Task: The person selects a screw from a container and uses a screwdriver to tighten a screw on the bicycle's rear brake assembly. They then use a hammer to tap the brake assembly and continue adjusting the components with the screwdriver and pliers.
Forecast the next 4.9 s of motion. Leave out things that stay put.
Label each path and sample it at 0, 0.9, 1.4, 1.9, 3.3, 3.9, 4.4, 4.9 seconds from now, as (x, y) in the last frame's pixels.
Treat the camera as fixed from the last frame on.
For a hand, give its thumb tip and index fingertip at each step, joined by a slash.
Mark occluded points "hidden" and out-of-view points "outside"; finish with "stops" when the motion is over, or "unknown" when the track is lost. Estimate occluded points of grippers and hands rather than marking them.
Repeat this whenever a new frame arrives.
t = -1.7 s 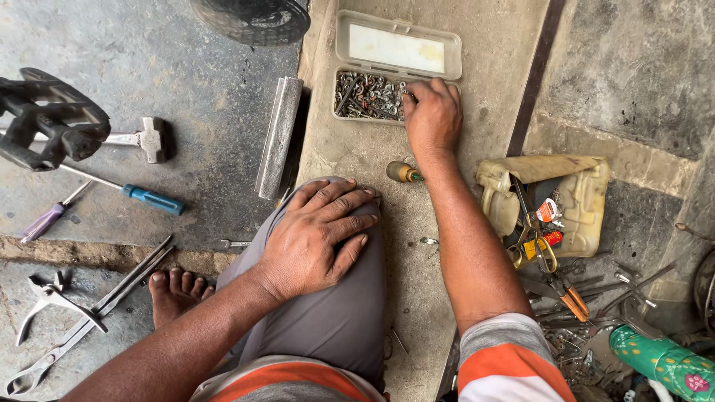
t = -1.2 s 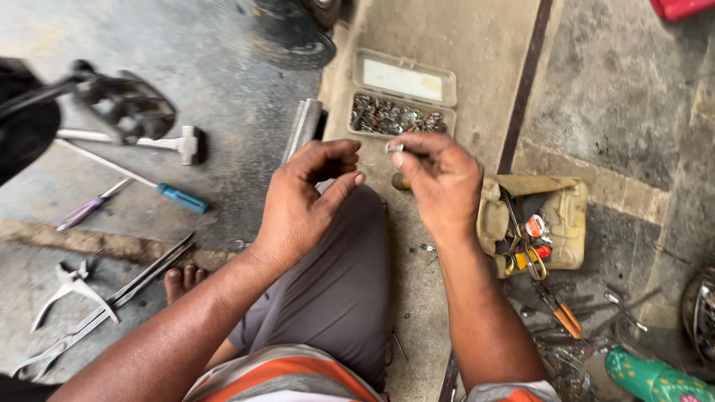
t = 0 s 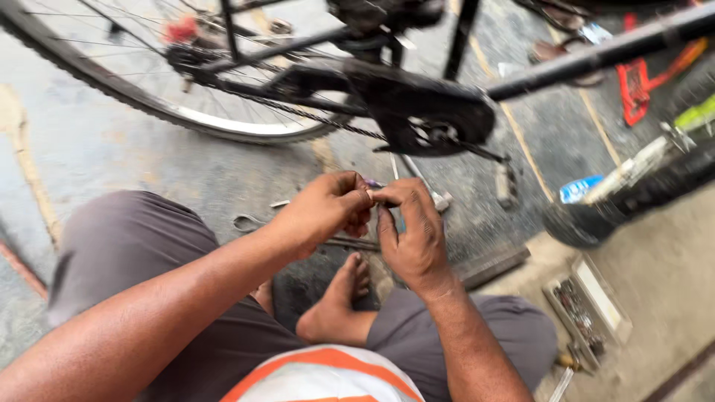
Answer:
small metal screw: (370, 197) (370, 50) (368, 47) (363, 43) hidden hidden hidden (348, 37)
purple-handled screwdriver: (374, 184) (374, 184) (374, 184) (374, 184) (374, 184) (365, 184) (351, 205) (363, 97)
left hand: (371, 190)/(369, 204) (326, 76)/(345, 71) (347, 50)/(356, 29) (345, 42)/(353, 37) (344, 32)/(354, 26) (360, 39)/(341, 27) (359, 69)/(340, 41) (363, 55)/(338, 32)
right hand: (381, 207)/(380, 192) (366, 62)/(375, 58) (366, 55)/(380, 45) (362, 54)/(374, 44) (358, 40)/(374, 38) (347, 176)/(359, 159) (346, 202)/(356, 179) (361, 121)/(368, 91)

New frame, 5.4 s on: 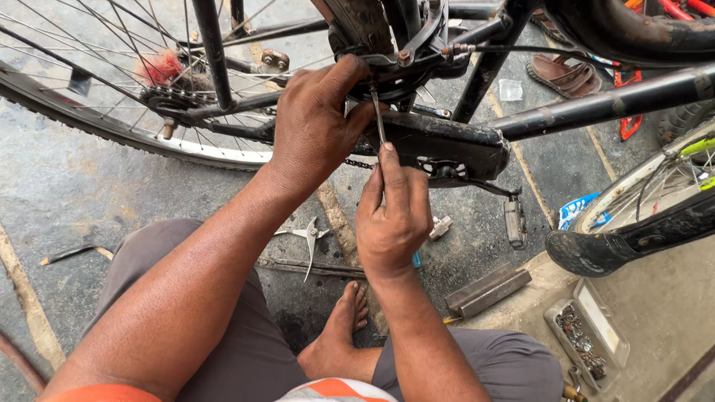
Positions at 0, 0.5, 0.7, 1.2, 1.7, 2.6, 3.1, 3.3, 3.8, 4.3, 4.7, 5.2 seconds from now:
purple-handled screwdriver: (382, 138) (386, 144) (384, 144) (390, 151) (386, 149) (384, 144) (380, 140) (376, 148) (379, 149) (381, 148) (386, 146) (383, 152)
left hand: (381, 104)/(364, 82) (374, 105)/(360, 67) (376, 107)/(362, 74) (359, 104)/(365, 82) (375, 114)/(358, 79) (352, 101)/(351, 83) (366, 110)/(354, 74) (371, 112)/(354, 76) (371, 108)/(355, 78) (367, 108)/(359, 80) (370, 111)/(357, 81) (370, 112)/(359, 87)
right hand: (377, 169)/(388, 145) (380, 160)/(391, 161) (387, 158)/(380, 163) (388, 166)/(397, 146) (381, 169)/(393, 143) (375, 162)/(389, 137) (371, 167)/(385, 140) (368, 172)/(382, 144) (373, 164)/(384, 137) (380, 162)/(386, 154) (382, 159)/(384, 154) (392, 159)/(381, 166)

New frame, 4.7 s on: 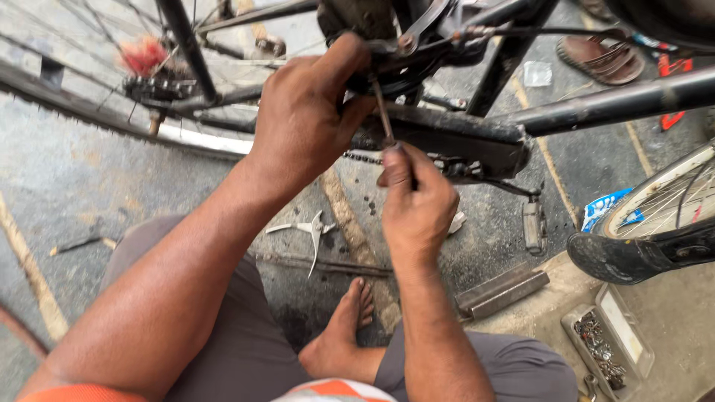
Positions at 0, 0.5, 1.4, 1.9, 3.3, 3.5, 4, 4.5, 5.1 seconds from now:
purple-handled screwdriver: (390, 140) (387, 146) (388, 151) (392, 154) (400, 91) (399, 86) (394, 94) (408, 98) (406, 104)
left hand: (373, 100)/(357, 67) (373, 101)/(359, 73) (375, 106)/(362, 79) (380, 106)/(372, 72) (370, 58)/(363, 54) (373, 62)/(372, 48) (364, 82)/(378, 59) (369, 83)/(375, 58) (374, 91)/(378, 58)
right hand: (385, 153)/(389, 147) (397, 152)/(386, 160) (405, 149)/(387, 158) (414, 144)/(380, 149) (387, 88)/(398, 47) (387, 86)/(395, 47) (381, 88)/(397, 53) (389, 86)/(398, 56) (389, 85)/(399, 56)

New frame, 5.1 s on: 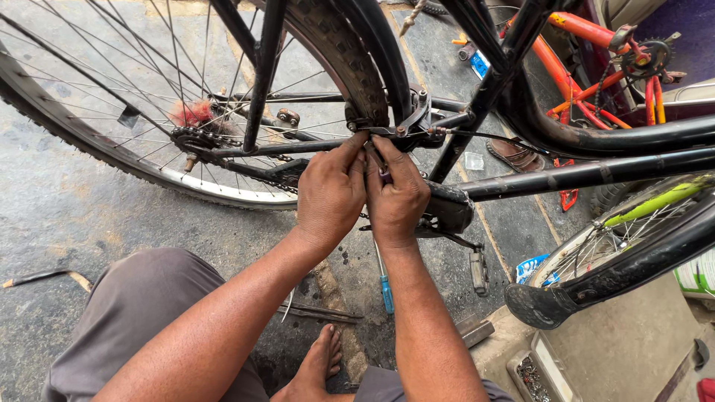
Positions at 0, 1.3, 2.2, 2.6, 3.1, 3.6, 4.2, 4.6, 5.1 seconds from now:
purple-handled screwdriver: (381, 168) (377, 169) (377, 169) (392, 217) (387, 203) (369, 192) (371, 193) (371, 194) (373, 201)
left hand: (360, 156)/(364, 135) (359, 156)/(359, 132) (356, 155)/(360, 136) (349, 153)/(354, 135) (364, 164)/(359, 133) (357, 160)/(348, 144) (365, 162)/(355, 142) (367, 159)/(355, 140) (372, 168)/(363, 133)
right hand: (370, 153)/(379, 136) (368, 159)/(378, 138) (366, 156)/(389, 146) (378, 212)/(395, 209) (384, 218)/(395, 192) (362, 206)/(376, 186) (365, 202)/(378, 183) (366, 204)/(376, 185) (368, 214)/(385, 192)

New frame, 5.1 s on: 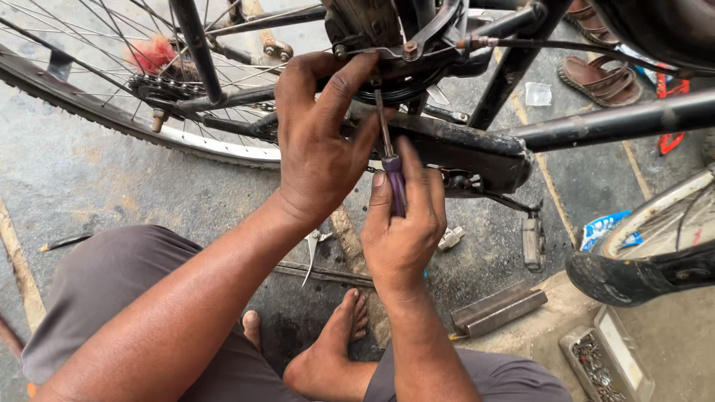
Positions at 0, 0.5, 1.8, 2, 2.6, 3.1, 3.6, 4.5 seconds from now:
small metal screw: (377, 80) (378, 72) (376, 66) (377, 63) hidden hidden (382, 75) (380, 67)
purple-handled screwdriver: (389, 154) (391, 150) (387, 143) (394, 139) (402, 148) (392, 146) stops
left hand: (386, 109)/(368, 57) (385, 101)/(368, 62) (390, 99)/(369, 64) (396, 99)/(370, 67) (382, 96)/(367, 74) (380, 95)/(370, 71) (376, 99)/(367, 77) (387, 99)/(366, 59)
right hand: (382, 172)/(405, 141) (386, 169)/(401, 142) (384, 160)/(399, 135) (388, 166)/(408, 153) (399, 167)/(414, 149) (393, 162)/(395, 152) (395, 150)/(404, 155) (379, 164)/(392, 163)

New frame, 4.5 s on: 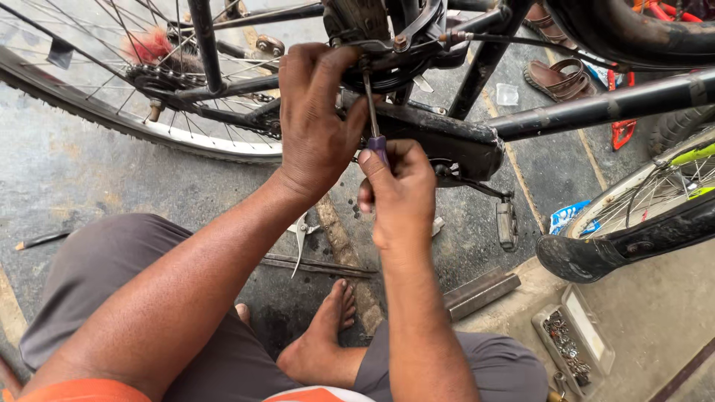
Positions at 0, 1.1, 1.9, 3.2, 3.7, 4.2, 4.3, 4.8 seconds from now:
purple-handled screwdriver: (375, 134) (384, 131) (386, 133) (382, 134) (384, 138) (381, 105) (381, 100) (389, 125)
left hand: (371, 93)/(352, 55) (379, 93)/(361, 61) (375, 92)/(364, 58) (371, 88)/(360, 53) (368, 77)/(376, 57) (369, 80)/(369, 54) (371, 80)/(372, 56) (375, 90)/(359, 58)
right hand: (365, 153)/(377, 153) (378, 148)/(391, 149) (377, 150)/(391, 128) (384, 140)/(384, 129) (377, 141)/(388, 120) (375, 149)/(390, 123) (376, 145)/(392, 118) (381, 142)/(400, 113)

